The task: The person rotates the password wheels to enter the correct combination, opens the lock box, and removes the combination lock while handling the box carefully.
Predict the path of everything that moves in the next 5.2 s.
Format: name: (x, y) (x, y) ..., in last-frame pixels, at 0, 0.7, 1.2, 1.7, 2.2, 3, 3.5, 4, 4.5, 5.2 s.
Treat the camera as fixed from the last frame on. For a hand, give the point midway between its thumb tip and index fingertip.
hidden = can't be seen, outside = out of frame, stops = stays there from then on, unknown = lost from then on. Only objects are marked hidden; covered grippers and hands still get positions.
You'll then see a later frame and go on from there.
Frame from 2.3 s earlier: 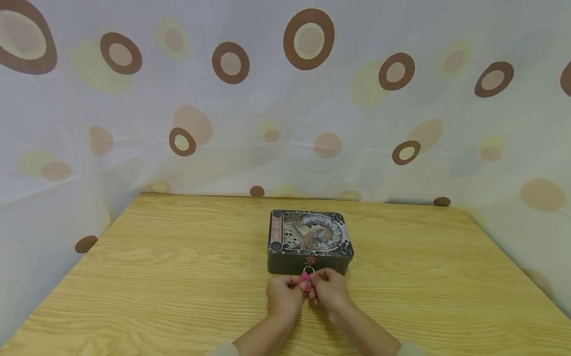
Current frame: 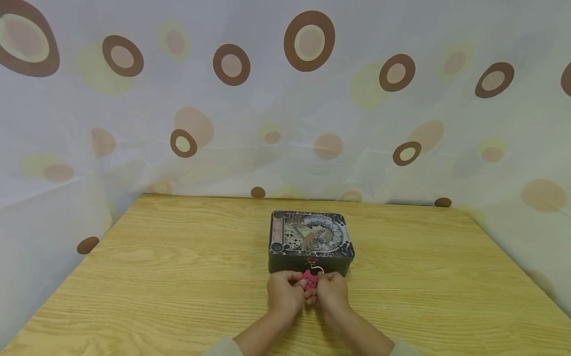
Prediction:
pink combination padlock: (310, 281) (315, 284) (322, 287) (328, 289) (337, 291) (362, 288) (371, 283) (377, 273) (377, 268) (373, 266)
left hand: (311, 274) (316, 278) (323, 282) (329, 284) (340, 289) (362, 285) (371, 280) (380, 274) (384, 272) (380, 275)
right hand: (324, 271) (327, 274) (334, 277) (338, 278) (346, 281) (371, 277) (381, 273) (387, 266) (386, 261) (384, 261)

